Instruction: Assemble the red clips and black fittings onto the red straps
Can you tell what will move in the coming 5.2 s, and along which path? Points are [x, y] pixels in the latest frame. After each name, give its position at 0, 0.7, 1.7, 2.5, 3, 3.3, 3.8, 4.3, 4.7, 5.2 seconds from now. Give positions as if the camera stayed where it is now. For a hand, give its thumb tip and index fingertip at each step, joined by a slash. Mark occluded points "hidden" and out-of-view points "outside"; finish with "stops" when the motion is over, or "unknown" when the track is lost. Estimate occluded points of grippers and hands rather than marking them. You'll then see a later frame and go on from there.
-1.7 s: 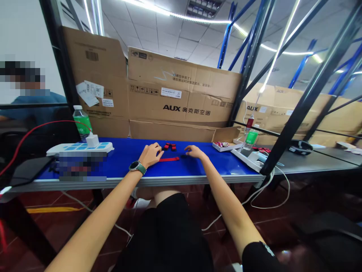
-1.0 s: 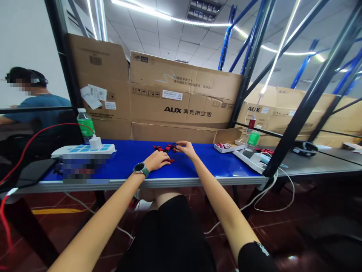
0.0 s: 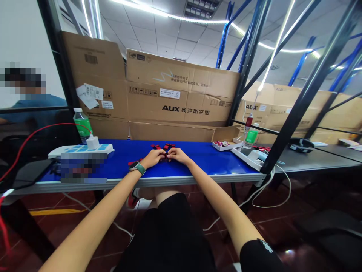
red strap: [163, 157] [164, 157] [170, 156] [163, 151] [164, 151] [164, 152] [165, 153] [166, 153] [165, 155] [162, 158]
right hand: [165, 156]/[169, 155] [166, 156]/[168, 156] [178, 150]/[179, 147] [166, 152]/[165, 151] [167, 153]/[167, 155] [167, 155]/[167, 157] [167, 155]/[167, 155] [166, 153]/[167, 154] [165, 152]/[165, 150] [166, 157]/[168, 155]

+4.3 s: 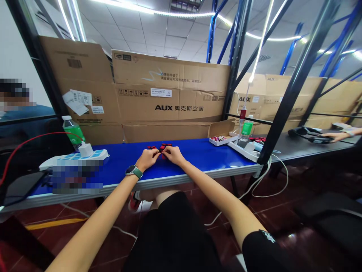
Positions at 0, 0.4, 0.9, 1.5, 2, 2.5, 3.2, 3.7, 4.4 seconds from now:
right hand: [163, 153]/[163, 154] [161, 153]/[161, 150] [162, 157]/[165, 155] [166, 145]/[170, 146] [162, 151]/[165, 149] [164, 149]/[163, 148] [162, 151]/[167, 145] [163, 149]/[160, 150] [162, 152]/[162, 153]

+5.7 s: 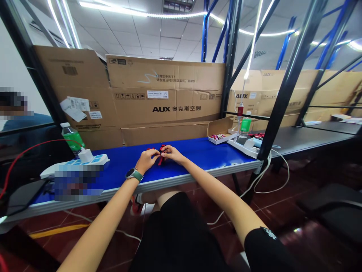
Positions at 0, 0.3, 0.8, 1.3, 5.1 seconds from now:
red strap: [160, 158] [160, 158] [162, 154] [159, 153] [172, 146]

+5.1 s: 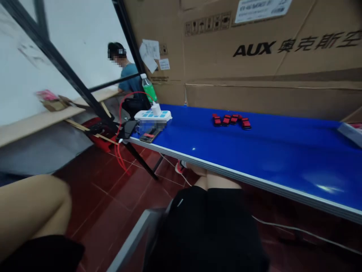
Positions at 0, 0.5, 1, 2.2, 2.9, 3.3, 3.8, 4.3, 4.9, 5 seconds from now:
red strap: [217, 119] [217, 119] [217, 119] [216, 122] [220, 130] [224, 134] [226, 135] [225, 137] [231, 134] [232, 134]
black buckle fitting: [218, 125] [218, 125] hidden hidden [224, 133] [227, 132] [229, 133] [228, 137] [224, 133] [223, 133]

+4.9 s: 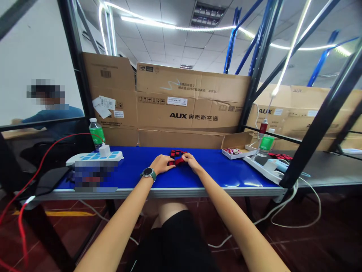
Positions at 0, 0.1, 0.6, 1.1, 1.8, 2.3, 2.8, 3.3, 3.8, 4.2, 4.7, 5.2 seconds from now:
red strap: [176, 162] [177, 161] [184, 164] [177, 162] [160, 159] [170, 166] [165, 173] stops
red strap: [183, 153] [183, 153] [183, 153] [183, 153] [183, 153] [183, 153] [173, 156] [172, 159] [174, 161] [174, 159] [176, 159] [183, 161]
black buckle fitting: hidden hidden hidden hidden hidden hidden [182, 153] [175, 159] [176, 160] [177, 158] [177, 158] [173, 158]
left hand: [175, 166]/[175, 163] [175, 165]/[175, 163] [173, 164]/[175, 160] [172, 160]/[171, 158] [144, 153]/[142, 147] [163, 160]/[159, 158] [174, 163]/[175, 151] [174, 162]/[175, 158] [171, 164]/[177, 160] [173, 163]/[176, 158] [174, 163]/[176, 158] [171, 161]/[173, 157]
right hand: [182, 156]/[183, 159] [183, 155]/[184, 159] [198, 153]/[199, 145] [174, 164]/[175, 160] [188, 161]/[188, 158] [183, 159]/[185, 157] [184, 155]/[182, 152] [176, 162]/[177, 159] [177, 162]/[179, 161] [180, 159]/[180, 159] [180, 158]/[180, 159] [195, 155]/[198, 146]

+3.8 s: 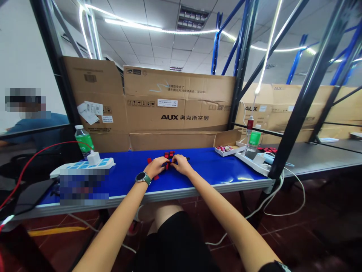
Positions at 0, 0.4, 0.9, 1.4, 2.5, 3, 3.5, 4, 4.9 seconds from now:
red strap: [168, 163] [168, 162] [170, 161] [177, 162] [167, 158] [166, 152] [164, 150] [153, 158] [164, 165]
black buckle fitting: [170, 162] [171, 160] [170, 160] [167, 161] [173, 159] [181, 153] [182, 153] hidden hidden
left hand: [165, 166]/[171, 162] [167, 165]/[170, 160] [168, 165]/[170, 160] [165, 164]/[167, 160] [164, 160]/[165, 156] [155, 153]/[155, 150] [147, 149]/[144, 146] [144, 149]/[143, 146] [169, 167]/[169, 165]
right hand: [172, 164]/[173, 163] [174, 161]/[174, 161] [174, 159]/[174, 160] [188, 155]/[191, 147] [173, 161]/[172, 157] [182, 155]/[181, 151] [183, 155]/[183, 151] [186, 157]/[186, 153] [180, 153]/[179, 155]

